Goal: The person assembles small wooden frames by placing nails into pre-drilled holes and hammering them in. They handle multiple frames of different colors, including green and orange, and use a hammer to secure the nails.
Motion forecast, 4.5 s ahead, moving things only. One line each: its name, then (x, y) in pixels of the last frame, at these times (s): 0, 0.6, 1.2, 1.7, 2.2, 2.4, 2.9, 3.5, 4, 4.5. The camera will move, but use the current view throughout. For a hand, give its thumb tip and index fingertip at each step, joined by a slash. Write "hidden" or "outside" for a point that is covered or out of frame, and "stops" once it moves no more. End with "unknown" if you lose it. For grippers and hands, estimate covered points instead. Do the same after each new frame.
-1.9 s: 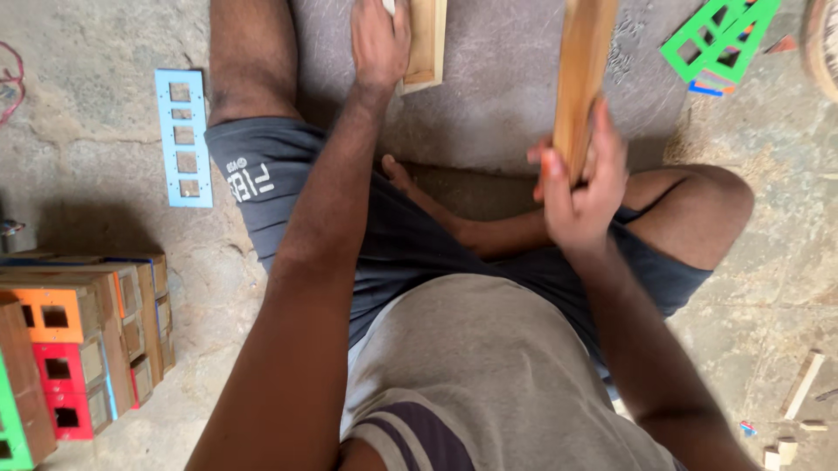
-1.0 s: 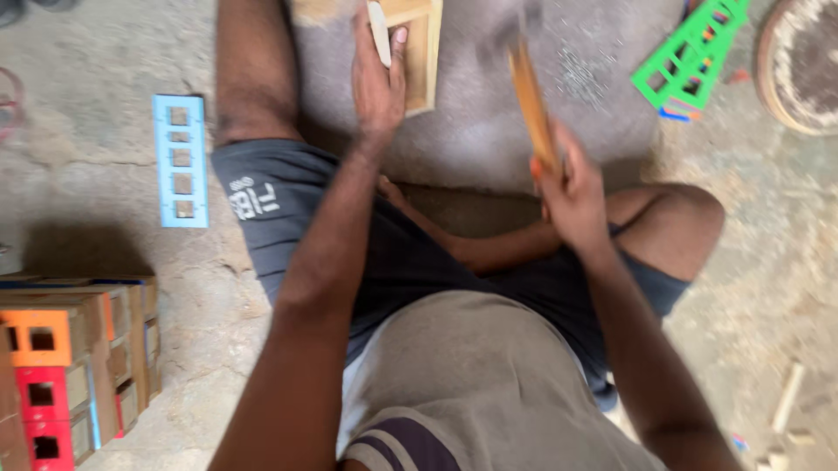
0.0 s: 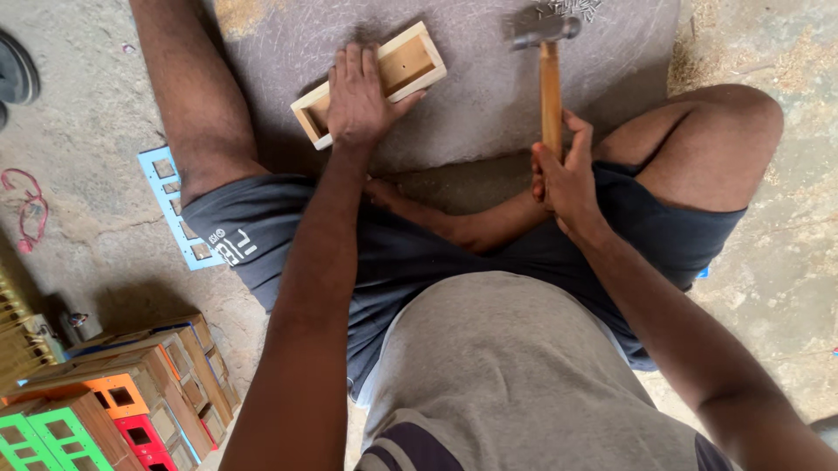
wooden-handled hammer: (551, 92) (518, 154) stops
open wooden box frame: (371, 85) (362, 83) (373, 78) (370, 87) (366, 102) (366, 100) (367, 99) (357, 61) stops
green switch plate: outside outside outside outside (426, 38) (368, 87) (370, 90) (356, 54) stops
left hand: (423, 93)/(364, 40) (413, 94)/(363, 41) (415, 79)/(363, 45) (413, 97)/(365, 44) (336, 85)/(284, 31) (337, 150)/(312, 82) (343, 142)/(314, 102) (316, 110)/(294, 79) (431, 35)/outside outside
right hand: (532, 145)/(554, 118) outside outside outside (490, 81)/(472, 25) (425, 95)/(391, 44) (441, 90)/(437, 52) (425, 62)/(429, 35) (426, 73)/(424, 49) (413, 67)/(414, 25)

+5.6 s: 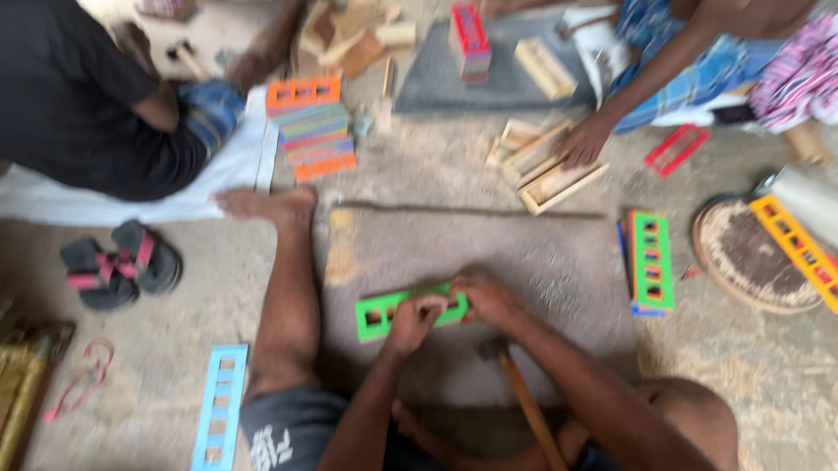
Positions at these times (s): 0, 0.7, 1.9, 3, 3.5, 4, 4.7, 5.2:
wooden-handled hammer: (524, 399) (524, 399) (581, 364) (494, 382) (492, 395) (496, 409) (494, 429) (502, 429)
open wooden box frame: (409, 318) (409, 318) (412, 324) (425, 312) (427, 312) (438, 310) (432, 318) (432, 318)
green switch plate: (410, 310) (410, 310) (411, 320) (423, 302) (424, 304) (433, 303) (430, 310) (430, 310)
left hand: (442, 305)/(446, 301) (449, 328)/(450, 322) (445, 334)/(442, 291) (389, 342)/(386, 301) (406, 340)/(391, 299) (429, 332)/(424, 307) (531, 293)/(524, 288) (527, 283)/(513, 275)
right hand: (461, 321)/(448, 295) (459, 330)/(453, 298) (540, 389)/(549, 361) (480, 402)/(487, 375) (482, 402)/(495, 371) (481, 406)/(491, 370) (473, 408)/(477, 370) (478, 406)/(477, 371)

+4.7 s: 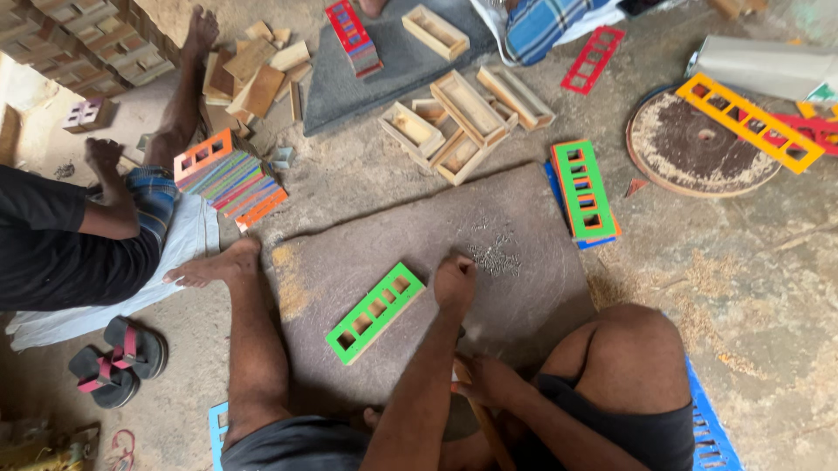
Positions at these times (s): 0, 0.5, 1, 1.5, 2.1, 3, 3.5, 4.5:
wooden-handled hammer: (477, 403) (478, 401) (482, 399) (484, 380) (419, 358) (420, 330) (474, 400) (448, 391)
open wooden box frame: (378, 319) (378, 319) (378, 319) (378, 319) (377, 324) (379, 321) (377, 314) (344, 342)
green switch plate: (376, 311) (376, 311) (376, 311) (376, 311) (382, 317) (382, 314) (378, 306) (349, 332)
left hand: (477, 260)/(471, 257) (471, 251)/(457, 248) (429, 298)/(432, 284) (345, 347)/(344, 346) (374, 346)/(371, 341) (368, 358)/(346, 320) (418, 283)/(417, 247) (396, 307)/(389, 292)
right hand: (454, 389)/(452, 350) (453, 387)/(447, 352) (458, 386)/(453, 357) (475, 384)/(477, 376) (430, 390)/(437, 377) (440, 368)/(445, 352) (457, 379)/(456, 366) (454, 417)/(442, 374)

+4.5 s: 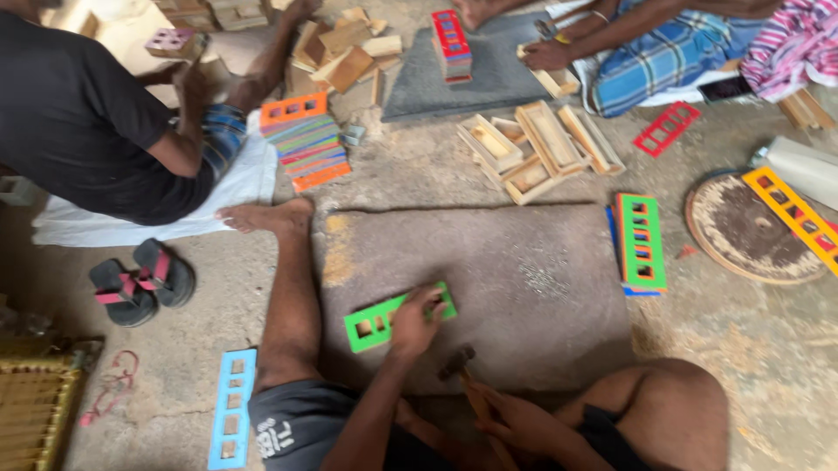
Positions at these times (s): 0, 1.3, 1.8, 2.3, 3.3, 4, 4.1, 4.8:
wooden-handled hammer: (475, 399) (480, 402) (495, 391) (490, 362) (490, 333) (515, 374) (511, 373) (486, 373)
open wooden box frame: (397, 323) (415, 324) (415, 324) (397, 328) (404, 329) (431, 306) (431, 306) (439, 303)
green switch plate: (398, 315) (407, 318) (407, 318) (401, 323) (404, 324) (429, 301) (429, 301) (438, 299)
left hand: (444, 305)/(439, 288) (507, 284)/(509, 276) (402, 311)/(402, 304) (442, 327)/(440, 320) (440, 331)/(428, 295) (519, 289)/(516, 285) (498, 296)/(501, 292) (410, 332)/(409, 325)
right hand: (477, 426)/(471, 381) (471, 419)/(458, 378) (486, 390)/(485, 358) (494, 392)/(502, 390) (502, 370)/(511, 365) (506, 398)/(513, 404) (505, 397)/(511, 403) (498, 409)/(507, 395)

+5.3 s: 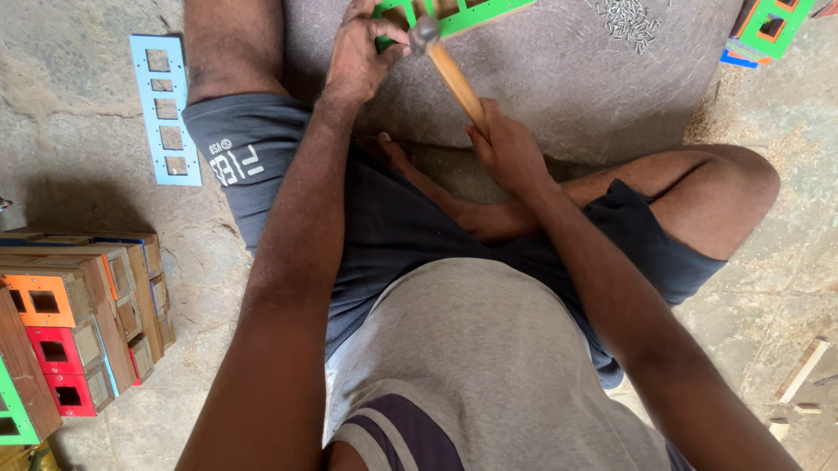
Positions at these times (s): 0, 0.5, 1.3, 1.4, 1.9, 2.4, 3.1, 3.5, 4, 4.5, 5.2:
wooden-handled hammer: (456, 81) (597, 186) (496, 152) (489, 144) stops
open wooden box frame: (454, 13) (457, 23) outside outside outside (70, 337) (70, 337) hidden hidden hidden hidden
green switch plate: (454, 8) (456, 19) outside outside outside (26, 344) stops
pale open wooden box frame: outside outside outside outside outside outside outside outside outside outside (406, 6)
left hand: (410, 53)/(408, 41) (396, 52)/(385, 27) (482, 10)/outside outside outside (6, 255)/outside (400, 70)/(400, 46) (373, 87)/(372, 63) (367, 76)/(363, 52) (337, 16)/outside (314, 1)/outside
right hand: (471, 127)/(480, 106) (494, 140)/(505, 119) (501, 164)/(514, 137) (509, 164)/(517, 137) (502, 166)/(501, 135) (499, 161)/(500, 129) (512, 122)/(516, 98) (523, 135)/(518, 132) outside outside (530, 151)/(537, 132)

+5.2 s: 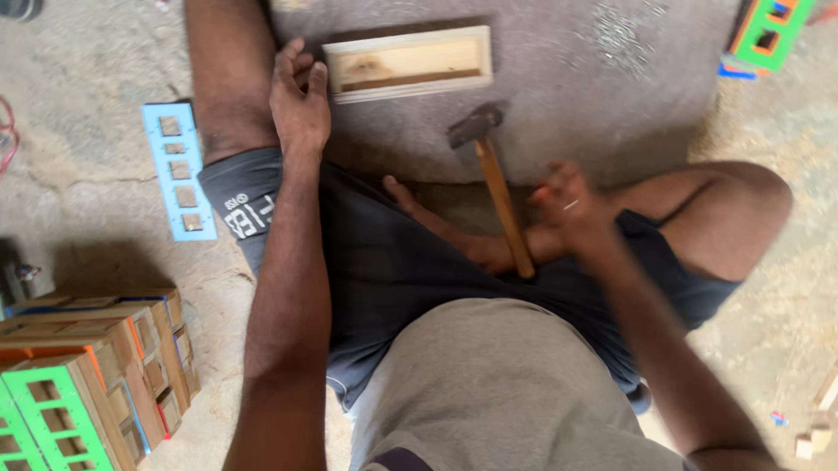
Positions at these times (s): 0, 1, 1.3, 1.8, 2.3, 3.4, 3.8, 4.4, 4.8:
wooden-handled hammer: (499, 190) (763, 175) (597, 109) (656, 123) (603, 83) (531, 197) stops
pale open wooden box frame: (407, 63) (421, 63) (420, 55) (409, 81) (420, 85) (419, 86) (419, 86) (425, 102) (422, 90)
green switch plate: (773, 29) (773, 29) (773, 29) (773, 29) (773, 29) (756, 14) (752, 10) (425, 68) (426, 80)
left hand: (319, 69)/(299, 44) (382, 9)/(365, 19) (370, 15)/(340, 24) (451, 119)/(416, 38) (469, 114)/(421, 55) (446, 114)/(428, 42) (452, 114)/(428, 41) (369, 90)/(352, 33) (361, 125)/(357, 72)
right hand: (541, 193)/(546, 172) (625, 207)/(731, 187) (578, 172)/(619, 108) (614, 190)/(661, 156) (594, 116)/(613, 80) unknown

